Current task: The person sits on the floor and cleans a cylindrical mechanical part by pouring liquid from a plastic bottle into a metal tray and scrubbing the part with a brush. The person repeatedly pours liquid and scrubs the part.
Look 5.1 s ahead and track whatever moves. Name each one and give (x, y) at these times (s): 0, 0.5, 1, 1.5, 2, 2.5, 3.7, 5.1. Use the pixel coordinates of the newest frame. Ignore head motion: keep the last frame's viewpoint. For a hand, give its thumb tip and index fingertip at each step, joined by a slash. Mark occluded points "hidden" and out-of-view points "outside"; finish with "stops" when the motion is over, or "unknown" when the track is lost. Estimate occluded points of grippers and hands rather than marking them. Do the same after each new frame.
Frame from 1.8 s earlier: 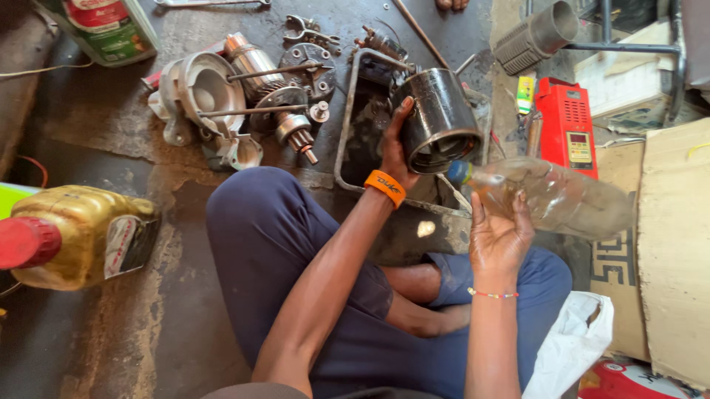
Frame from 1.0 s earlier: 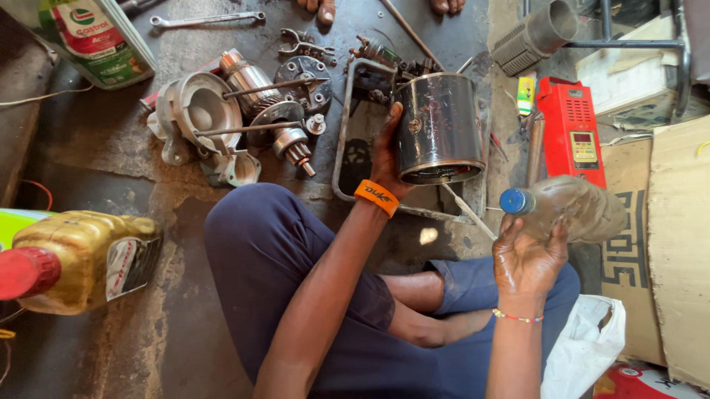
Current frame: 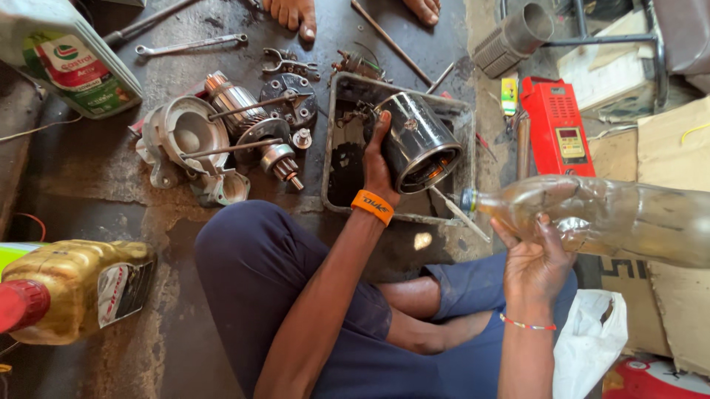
black cylindrical metal motor housing: (416, 142) (421, 146) (418, 150) (415, 152) (414, 153) (415, 154) (408, 157) (410, 159)
clear plastic bottle with blue cap: (605, 218) (599, 227) (599, 228) (588, 222) (582, 215) (591, 216) (582, 221) (606, 211)
left hand: (384, 118)/(403, 115) (387, 120)/(404, 118) (386, 122)/(401, 123) (386, 123)/(398, 131) (385, 124)/(393, 134) (385, 125)/(393, 137) (382, 124)/(393, 125) (383, 126)/(395, 129)
right hand: (541, 222)/(563, 201) (514, 213)/(555, 201) (499, 212)/(539, 196) (491, 212)/(521, 197) (490, 209)/(526, 193) (498, 207)/(537, 191) (495, 213)/(511, 203) (509, 191)/(533, 182)

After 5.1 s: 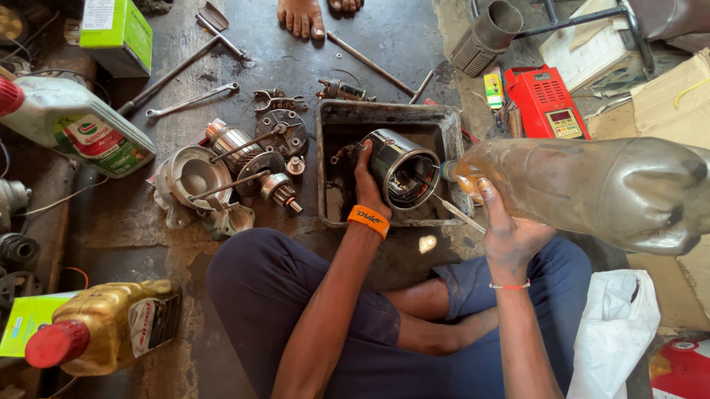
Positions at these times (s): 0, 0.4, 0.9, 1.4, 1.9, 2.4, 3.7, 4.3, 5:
clear plastic bottle with blue cap: (582, 188) (576, 184) (564, 184) (569, 179) (564, 169) (566, 164) (535, 186) (559, 186) (548, 183)
right hand: (486, 184)/(509, 172) (482, 182)/(506, 171) (475, 187)/(486, 182) (478, 177)/(494, 170) (475, 171)/(515, 154) (478, 167)/(524, 150) (438, 196)/(454, 182) (472, 195)/(492, 187) (465, 198)/(481, 192)

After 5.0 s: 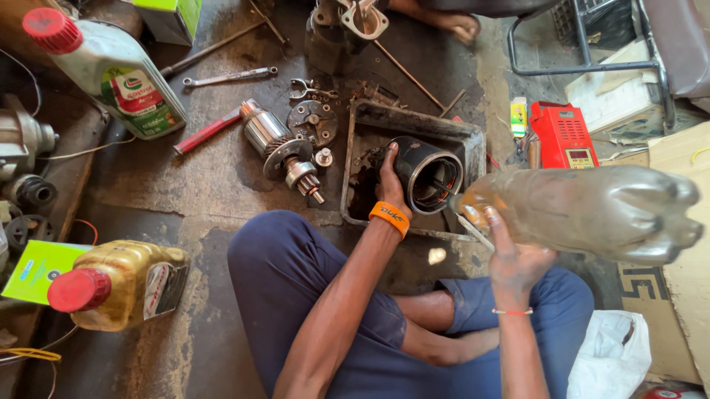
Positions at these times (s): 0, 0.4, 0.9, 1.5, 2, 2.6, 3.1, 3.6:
black cylindrical metal motor housing: (425, 174) (426, 174) (428, 174) (425, 173) (434, 173) (445, 184) (444, 187) (439, 182)
clear plastic bottle with blue cap: (577, 211) (576, 210) (603, 188) (594, 175) (606, 124) (648, 75) (663, 92) (651, 129)
left hand: (393, 144)/(409, 153) (392, 143)/(407, 149) (394, 142)/(408, 153) (393, 143)/(404, 159) (414, 145)/(422, 151) (418, 159)/(435, 163) (420, 161)/(432, 163) (418, 160)/(428, 159)
right hand: (493, 213)/(508, 210) (483, 218)/(495, 211) (514, 192)/(556, 184) (492, 180)/(534, 164) (524, 164)/(558, 132) (591, 124)/(602, 93) (602, 133)/(628, 90) (598, 162)/(595, 146)

